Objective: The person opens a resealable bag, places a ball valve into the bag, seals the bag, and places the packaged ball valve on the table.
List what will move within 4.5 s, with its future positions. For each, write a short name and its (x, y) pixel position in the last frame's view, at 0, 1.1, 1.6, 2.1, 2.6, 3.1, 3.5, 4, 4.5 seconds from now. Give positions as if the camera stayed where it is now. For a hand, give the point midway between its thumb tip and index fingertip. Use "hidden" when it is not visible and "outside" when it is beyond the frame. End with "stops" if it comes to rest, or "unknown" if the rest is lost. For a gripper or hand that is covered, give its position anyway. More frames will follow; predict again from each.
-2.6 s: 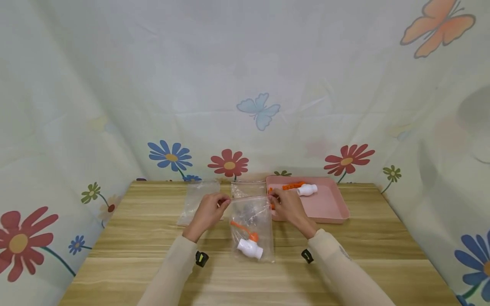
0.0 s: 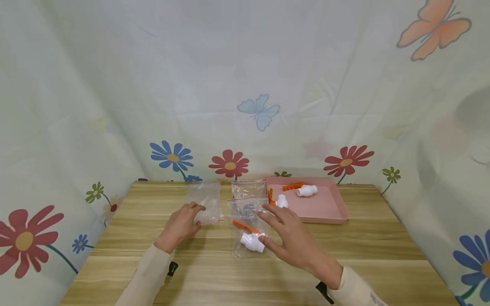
clear zip bag with red seal line: (204, 201) (204, 201) (204, 201) (207, 200) (224, 198) (246, 200) (248, 199) (245, 202) (247, 206)
left hand: (208, 215) (205, 218) (204, 212) (209, 202) (226, 199) (243, 202) (251, 204) (248, 207) (242, 207)
right hand: (262, 223) (250, 234) (249, 232) (246, 222) (247, 208) (254, 201) (260, 204) (268, 205) (277, 203)

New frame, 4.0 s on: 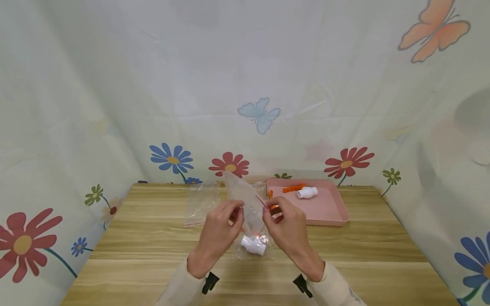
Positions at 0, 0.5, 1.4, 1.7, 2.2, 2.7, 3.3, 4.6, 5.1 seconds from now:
clear zip bag with red seal line: (247, 203) (249, 206) (251, 206) (252, 213) (248, 223) (246, 228) stops
white ball valve with orange handle: (303, 191) (303, 191) (303, 191) (303, 191) (303, 191) (303, 191) (303, 191) (311, 190) (314, 189)
right hand: (269, 206) (278, 204) (279, 207) (276, 209) (275, 211) (286, 198) (291, 187) (289, 190) (293, 192)

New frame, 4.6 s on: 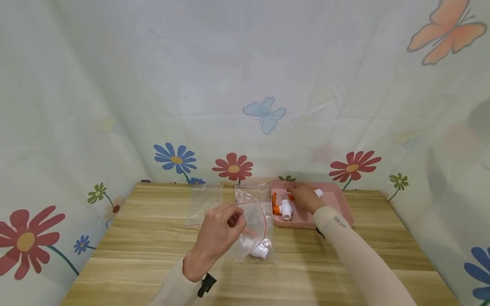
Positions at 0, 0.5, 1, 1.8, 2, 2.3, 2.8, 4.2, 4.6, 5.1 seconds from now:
white ball valve with orange handle: (315, 193) (319, 193) (313, 196) (317, 195) (317, 194) (317, 193) (317, 199) (311, 204) (300, 209) (281, 208)
left hand: (247, 216) (247, 217) (247, 216) (247, 216) (247, 215) (248, 214) (250, 214) (258, 210) stops
right hand: (293, 193) (296, 194) (310, 187) (322, 182) (323, 180) (323, 178) (325, 179) (323, 177) (313, 176) (295, 174)

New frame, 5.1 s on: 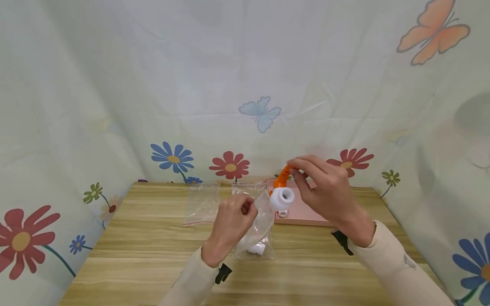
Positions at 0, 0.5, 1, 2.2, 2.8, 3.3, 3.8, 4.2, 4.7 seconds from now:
white ball valve with orange handle: (282, 193) (271, 203) (268, 210) (264, 222) (261, 234) (259, 236) (249, 230) (250, 226) (247, 226)
left hand: (258, 205) (259, 204) (260, 203) (262, 202) (262, 202) (257, 198) (251, 194) (248, 191) (245, 191)
right hand: (292, 169) (280, 180) (276, 187) (266, 208) (268, 213) (266, 214) (273, 215) (272, 229) (266, 227)

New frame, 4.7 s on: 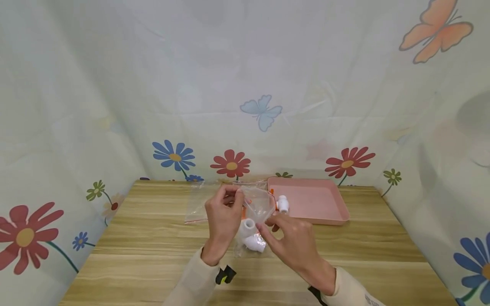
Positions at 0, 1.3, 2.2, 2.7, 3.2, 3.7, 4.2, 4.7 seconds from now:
clear zip bag with red seal line: (255, 216) (269, 221) (265, 230) (263, 230) (265, 232) stops
white ball valve with orange handle: (247, 224) (274, 235) (267, 244) (264, 242) (267, 245) (265, 246) (265, 243) (265, 247)
left hand: (246, 189) (261, 197) (274, 209) (273, 209) (270, 211) (270, 213) (267, 213) (271, 214)
right hand: (266, 225) (285, 200) (277, 209) (275, 212) (277, 210) (278, 212) (280, 213) (276, 215)

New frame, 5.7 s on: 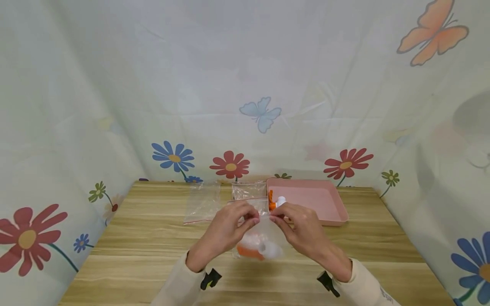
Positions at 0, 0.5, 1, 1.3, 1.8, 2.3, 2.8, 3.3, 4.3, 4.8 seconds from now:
white ball valve with orange handle: (262, 249) (261, 247) (263, 247) (264, 248) (264, 245) (271, 244) (269, 246) stops
left hand: (263, 219) (260, 219) (256, 219) (255, 220) (253, 218) (250, 222) (246, 220) (241, 220) (245, 220) (248, 218)
right hand: (274, 217) (275, 217) (276, 215) (277, 215) (280, 214) (285, 211) (286, 211) (288, 209) (284, 211) (284, 212)

